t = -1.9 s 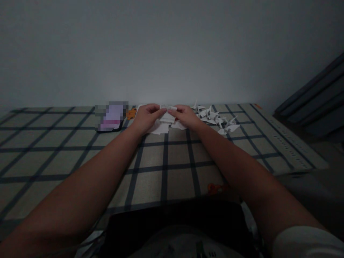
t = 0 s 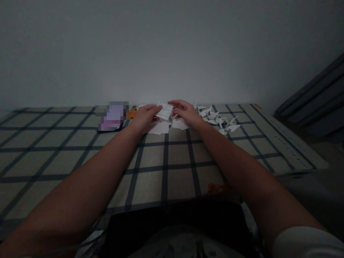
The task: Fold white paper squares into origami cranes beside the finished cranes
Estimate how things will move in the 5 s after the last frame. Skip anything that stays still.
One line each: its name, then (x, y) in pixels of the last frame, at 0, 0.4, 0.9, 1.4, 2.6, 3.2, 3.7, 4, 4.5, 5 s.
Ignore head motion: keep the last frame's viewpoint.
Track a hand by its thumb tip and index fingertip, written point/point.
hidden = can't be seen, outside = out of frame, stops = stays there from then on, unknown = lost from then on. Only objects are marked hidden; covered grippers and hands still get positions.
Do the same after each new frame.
left hand: (163, 106)/(163, 109) (163, 108)/(163, 104) (160, 109)/(165, 104) (162, 115)/(167, 108) (165, 108)/(165, 109) (165, 107)/(165, 108) (166, 109)/(165, 109) stops
right hand: (172, 111)/(168, 104) (169, 115)/(164, 108) (169, 111)/(166, 108) (169, 109)/(171, 113) (172, 106)/(170, 108) (171, 109)/(168, 108) (170, 111)/(167, 108) (170, 112)/(167, 109) (171, 111)/(168, 109) (171, 114)/(169, 112)

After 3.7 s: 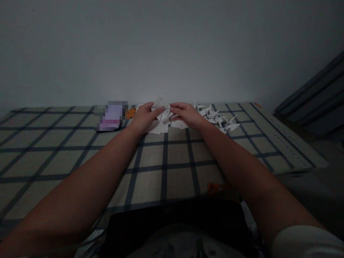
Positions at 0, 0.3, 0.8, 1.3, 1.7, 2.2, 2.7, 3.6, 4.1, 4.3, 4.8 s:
folded white paper square: (162, 111) (162, 112) (162, 112) (163, 113) (164, 115) (165, 116) (165, 115) (168, 112) (168, 114) stops
left hand: (165, 109)/(164, 108) (166, 110)/(164, 109) (166, 108)/(163, 110) (166, 110)/(162, 113) (167, 114)/(164, 115) (166, 112)/(166, 109) (165, 111)/(164, 108) (167, 112)/(166, 108) (170, 113)/(168, 113) (170, 114)/(168, 114) (169, 117)/(168, 112)
right hand: (169, 110)/(166, 107) (169, 111)/(166, 108) (170, 110)/(167, 109) (170, 113)/(168, 111) (169, 114)/(168, 112) (170, 110)/(168, 112) (169, 112)/(167, 113) (169, 111)/(171, 112) (169, 111)/(171, 114) (169, 112)/(171, 114) (168, 112)/(168, 114)

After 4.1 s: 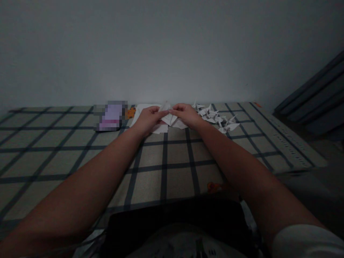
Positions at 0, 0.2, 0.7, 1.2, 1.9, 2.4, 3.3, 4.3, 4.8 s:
left hand: (170, 112)/(167, 113) (170, 113)/(168, 113) (169, 117)/(168, 111) (167, 110)/(165, 116) (169, 115)/(167, 118) (171, 117)/(169, 119) (170, 118)/(168, 120) (170, 115)/(168, 111) (168, 116)/(167, 112)

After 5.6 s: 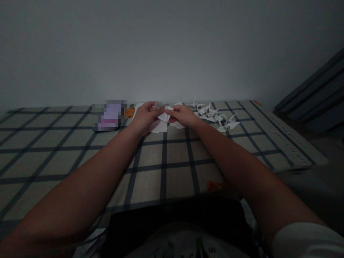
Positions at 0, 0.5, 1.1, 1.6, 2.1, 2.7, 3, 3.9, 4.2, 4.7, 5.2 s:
left hand: (166, 110)/(162, 106) (166, 108)/(162, 105) (164, 105)/(160, 106) (160, 101)/(158, 104) (164, 107)/(160, 106) (165, 108)/(159, 105) (164, 108)/(160, 105) (165, 111)/(160, 102) stops

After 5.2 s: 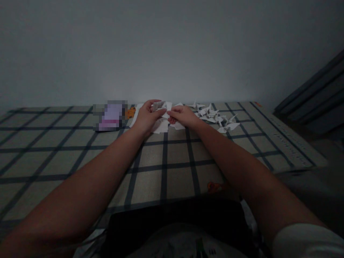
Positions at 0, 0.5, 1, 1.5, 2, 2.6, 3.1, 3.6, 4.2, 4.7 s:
folded white paper square: (163, 110) (163, 109) (164, 111) (168, 114) (166, 115) (167, 118) (167, 117) (167, 110) (169, 111) (166, 113)
left hand: (167, 111)/(161, 103) (166, 110)/(160, 102) (166, 113)/(162, 104) (170, 119)/(170, 109) (171, 117)/(168, 110) (171, 123)/(172, 115) (171, 123)/(171, 115) (166, 106)/(166, 106) (167, 106)/(168, 107) (166, 110)/(165, 112)
right hand: (166, 112)/(169, 119) (166, 114)/(169, 120) (169, 107)/(170, 109) (168, 108)/(171, 112) (167, 110)/(170, 112) (168, 110)/(169, 111) (170, 106)/(173, 108) (168, 107)/(168, 109) (170, 106)/(170, 107) (168, 108)/(170, 110)

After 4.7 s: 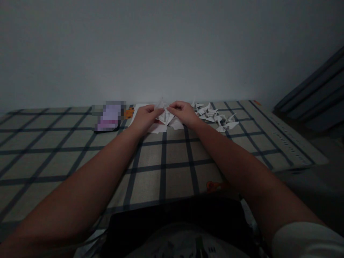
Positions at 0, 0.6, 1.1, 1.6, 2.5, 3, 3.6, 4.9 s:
left hand: (165, 110)/(164, 112) (162, 110)/(162, 112) (162, 113)/(162, 116) (163, 110)/(163, 115) (159, 100)/(166, 106) (166, 109)/(167, 108) (165, 109)/(166, 109) (162, 107)/(163, 107)

